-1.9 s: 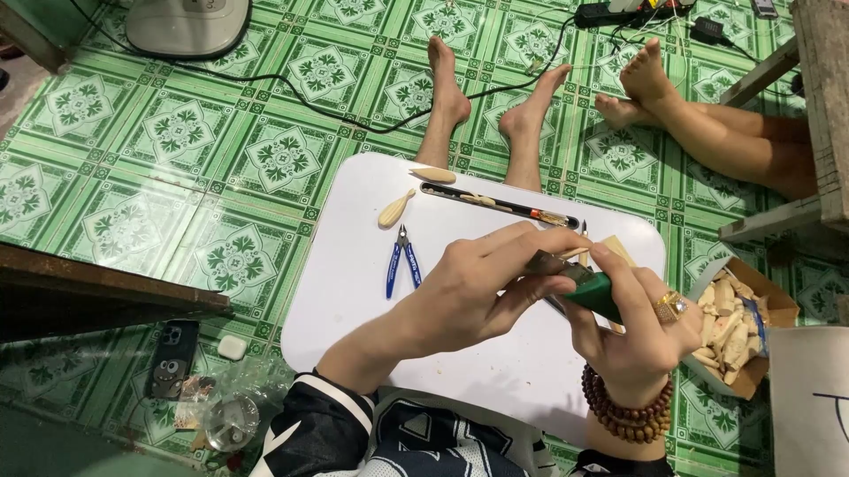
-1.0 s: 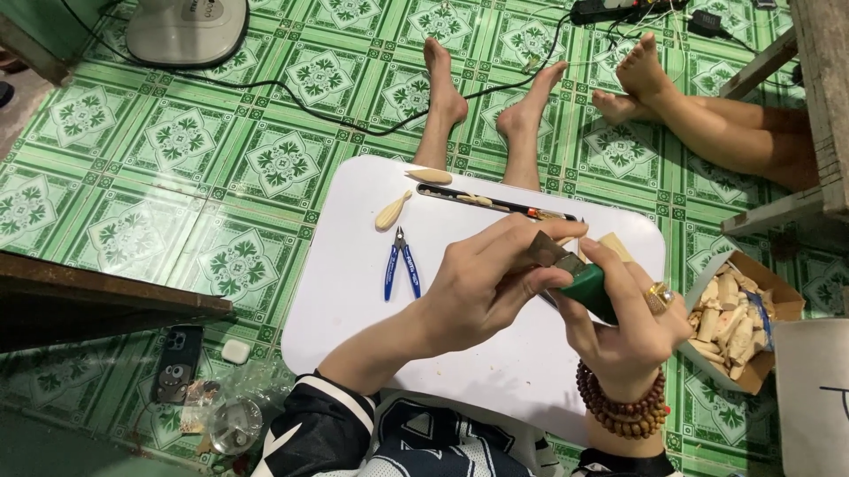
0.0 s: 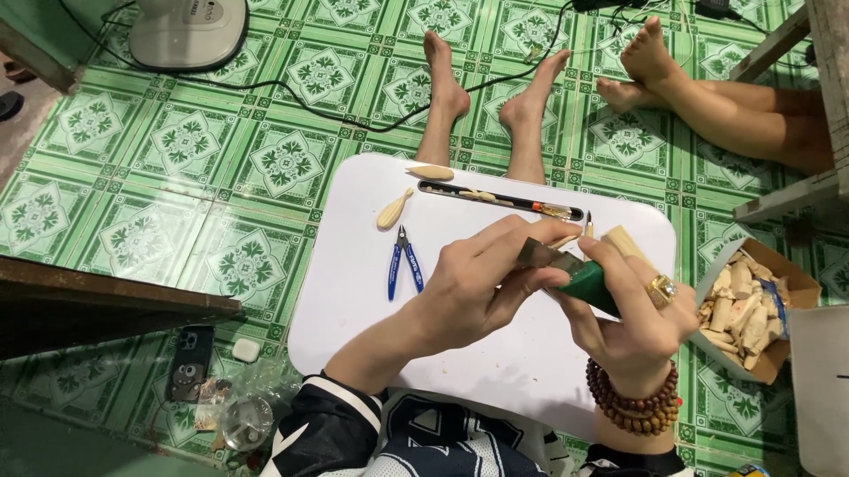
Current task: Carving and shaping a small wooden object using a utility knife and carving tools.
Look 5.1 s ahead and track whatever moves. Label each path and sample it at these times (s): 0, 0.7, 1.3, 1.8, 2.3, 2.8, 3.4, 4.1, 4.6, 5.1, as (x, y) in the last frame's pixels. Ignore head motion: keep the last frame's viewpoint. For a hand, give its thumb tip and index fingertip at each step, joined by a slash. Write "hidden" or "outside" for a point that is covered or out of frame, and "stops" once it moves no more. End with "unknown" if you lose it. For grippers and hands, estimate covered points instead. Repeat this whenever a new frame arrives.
green-handled utility knife: (577, 276) (579, 269) (576, 267) (576, 262) (624, 266) (612, 256) (606, 255) (574, 266) stops
small tapered wooden piece: (554, 245) (555, 239) (555, 233) (550, 229) (520, 232) (511, 233) (521, 227) (547, 228) (560, 235) (560, 237)
left hand: (556, 275)/(567, 230) (554, 264)/(564, 223) (569, 259)/(563, 238) (571, 248)/(553, 247) (546, 239)/(563, 200) (532, 235)/(554, 218) (527, 232)/(562, 207) (558, 276)/(576, 206) (556, 269)/(567, 223) (561, 274)/(572, 220)
right hand: (558, 292)/(593, 237) (565, 287)/(593, 233) (552, 265)/(576, 232) (548, 264)/(577, 226) (585, 273)/(624, 229) (573, 261)/(604, 220) (574, 262)/(598, 217) (553, 288)/(574, 229) (571, 288)/(598, 231) (563, 288)/(589, 235)

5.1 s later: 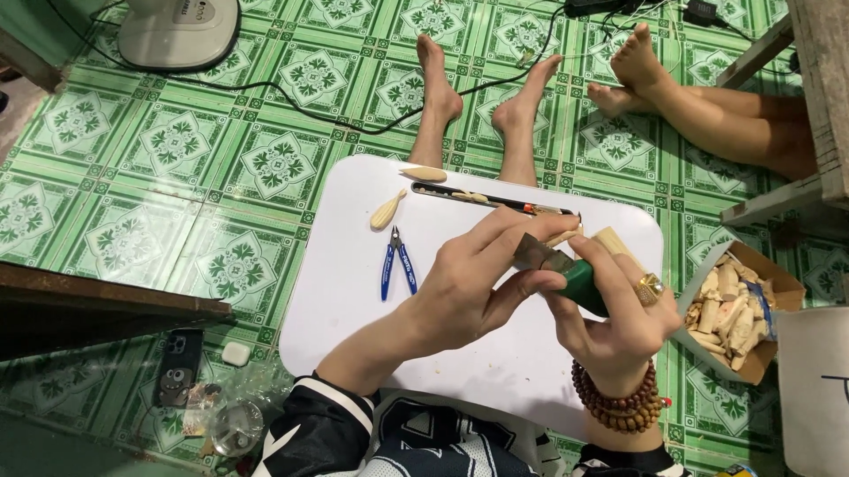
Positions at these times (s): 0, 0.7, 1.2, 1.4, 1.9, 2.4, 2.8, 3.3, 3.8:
green-handled utility knife: (570, 274) (567, 276) (571, 272) (579, 268) (570, 271) (571, 272) (624, 265) (578, 286) (577, 289)
small tapered wooden piece: (552, 241) (538, 240) (532, 242) (511, 249) (524, 236) (532, 237) (519, 246) (516, 260) hidden
left hand: (554, 278)/(564, 225) (548, 278)/(562, 224) (548, 272)/(544, 232) (553, 272)/(533, 243) (545, 270)/(553, 225) (544, 269)/(543, 231) (535, 261)/(540, 238) (526, 274)/(557, 235) (536, 288)/(546, 250)
right hand: (555, 291)/(581, 239) (547, 293)/(574, 235) (556, 287)/(583, 235) (565, 284)/(595, 234) (555, 292)/(579, 233) (560, 292)/(585, 235) (593, 274)/(632, 238) (559, 301)/(587, 245) (563, 309)/(590, 248)

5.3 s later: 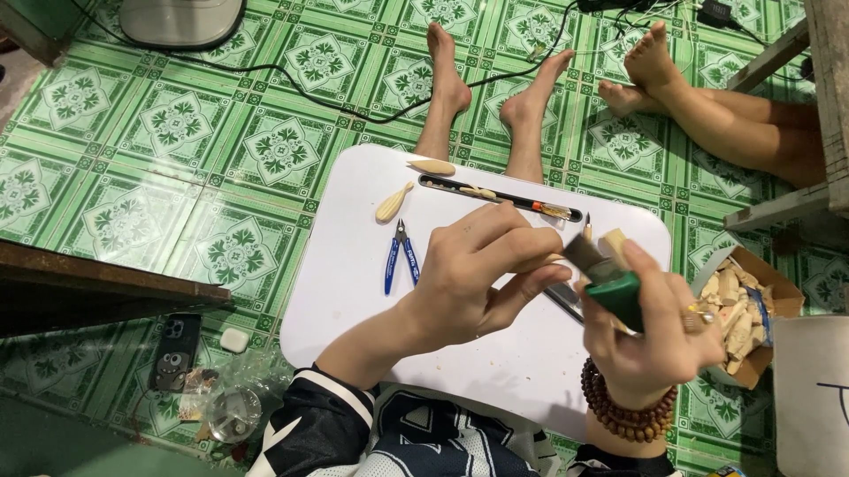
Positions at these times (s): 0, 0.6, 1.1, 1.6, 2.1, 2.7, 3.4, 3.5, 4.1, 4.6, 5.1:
green-handled utility knife: (610, 285) (585, 283) (598, 274) (640, 258) (640, 269) (611, 277) (606, 268) (613, 265) (588, 269) (589, 265) (591, 257)
small tapered wooden piece: (543, 261) (545, 245) (541, 242) (533, 225) (546, 229) (555, 228) (567, 227) (567, 228) (546, 232) (546, 230) (531, 239)
left hand: (562, 268)/(557, 248) (537, 259)/(569, 229) (562, 257)/(574, 222) (525, 231)/(565, 218) (513, 239)/(534, 204) (526, 247)/(529, 207) (560, 256)/(579, 195) (563, 253)/(586, 199) (544, 263)/(578, 221) (550, 252)/(588, 195) (557, 258)/(589, 193)
right hand: (598, 292)/(636, 251) (563, 293)/(596, 247) (581, 288)/(623, 237) (611, 264)/(643, 232) (612, 284)/(629, 247) (583, 297)/(608, 246) (585, 287)/(613, 236) (588, 281)/(623, 231) (570, 285)/(594, 235) (570, 281)/(596, 231) (569, 267)/(597, 227)

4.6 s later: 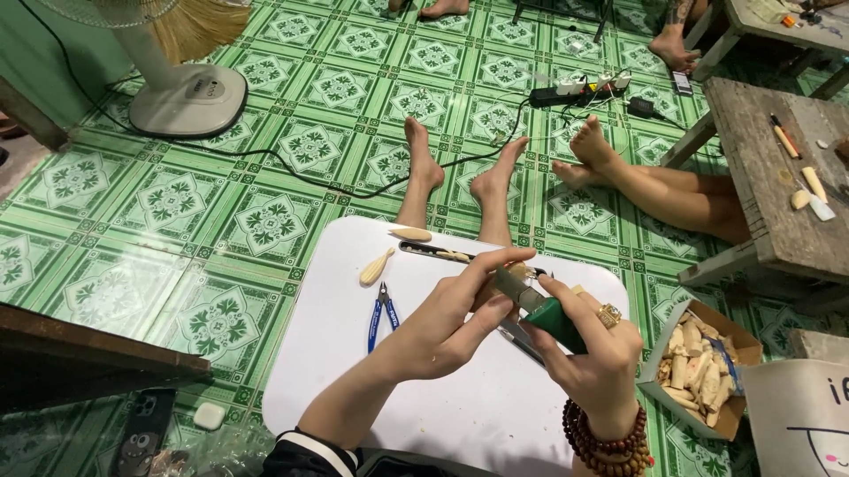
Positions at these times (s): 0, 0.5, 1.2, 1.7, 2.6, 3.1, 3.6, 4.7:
green-handled utility knife: (543, 311) (545, 304) (607, 277) (648, 372) (637, 428) (716, 381) (567, 336) (524, 321)
small tapered wooden piece: (501, 281) (489, 288) (419, 220) (322, 271) (296, 338) (317, 297) (482, 287) (493, 266)
left hand: (506, 299)/(532, 252) (510, 302)/(530, 249) (429, 224)/(443, 192) (330, 268)/(336, 269) (306, 330)/(311, 334) (330, 302)/(335, 306) (486, 301)/(471, 290) (468, 292)/(506, 235)
right hand: (528, 325)/(545, 282) (528, 315)/(547, 279) (586, 288)/(599, 265) (630, 365)/(642, 377) (620, 426)/(628, 430) (693, 384)/(703, 367) (549, 364)/(558, 299) (502, 333)/(523, 285)

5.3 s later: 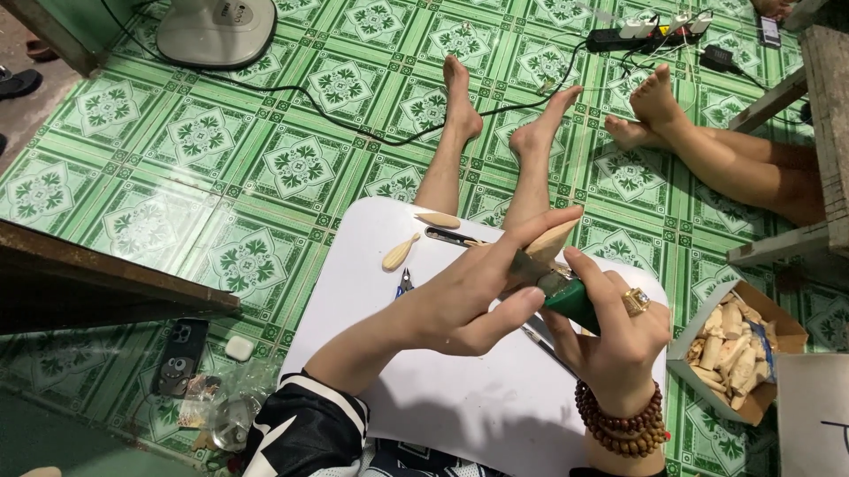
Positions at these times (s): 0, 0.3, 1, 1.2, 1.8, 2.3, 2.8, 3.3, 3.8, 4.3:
green-handled utility knife: (564, 291) (566, 296) (580, 298) (573, 293) (573, 287) (576, 292) (573, 283) (585, 276) (618, 279) (573, 285)
small tapered wooden piece: (545, 245) (557, 249) (558, 252) (563, 252) (570, 248) (563, 251) (566, 244) (548, 246) (544, 238) (542, 245)
left hand: (539, 292)/(577, 216) (551, 300)/(576, 225) (559, 297)/(579, 234) (560, 306)/(583, 232) (560, 284)/(588, 234) (563, 299)/(591, 231) (561, 281)/(582, 228) (572, 272)/(584, 211) (542, 259)/(566, 220) (557, 289)/(567, 248)
right hand: (550, 311)/(576, 254) (551, 314)/(578, 254) (561, 310)/(596, 258) (551, 309)/(584, 259) (551, 304)/(592, 251) (563, 313)/(584, 254) (552, 296)/(594, 244) (554, 275)/(587, 243) (588, 296)/(621, 245) (551, 302)/(574, 249)

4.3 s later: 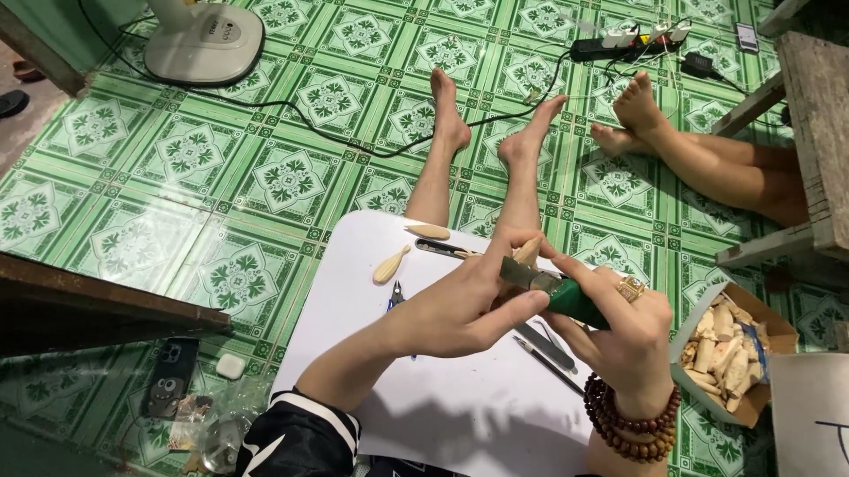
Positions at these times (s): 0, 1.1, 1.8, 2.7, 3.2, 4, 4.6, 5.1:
green-handled utility knife: (558, 291) (555, 300) (553, 296) (554, 303) (550, 301) (551, 281) (541, 292) (547, 284)
small tapered wooden piece: (525, 253) (533, 271) (532, 267) (542, 274) (530, 269) (534, 250) (531, 263) (532, 253)
left hand: (541, 296)/(550, 255) (544, 319)/(557, 264) (544, 312)/(542, 268) (550, 321)/(562, 268) (558, 313)/(542, 272) (565, 297)/(532, 272) (556, 305)/(537, 266) (559, 300)/(527, 272)
right hand: (538, 309)/(558, 255) (545, 323)/(571, 292) (552, 282)/(566, 292) (545, 317)/(563, 282) (536, 306)/(554, 292) (537, 283)/(550, 278) (528, 302)/(539, 282) (535, 289)/(547, 278)

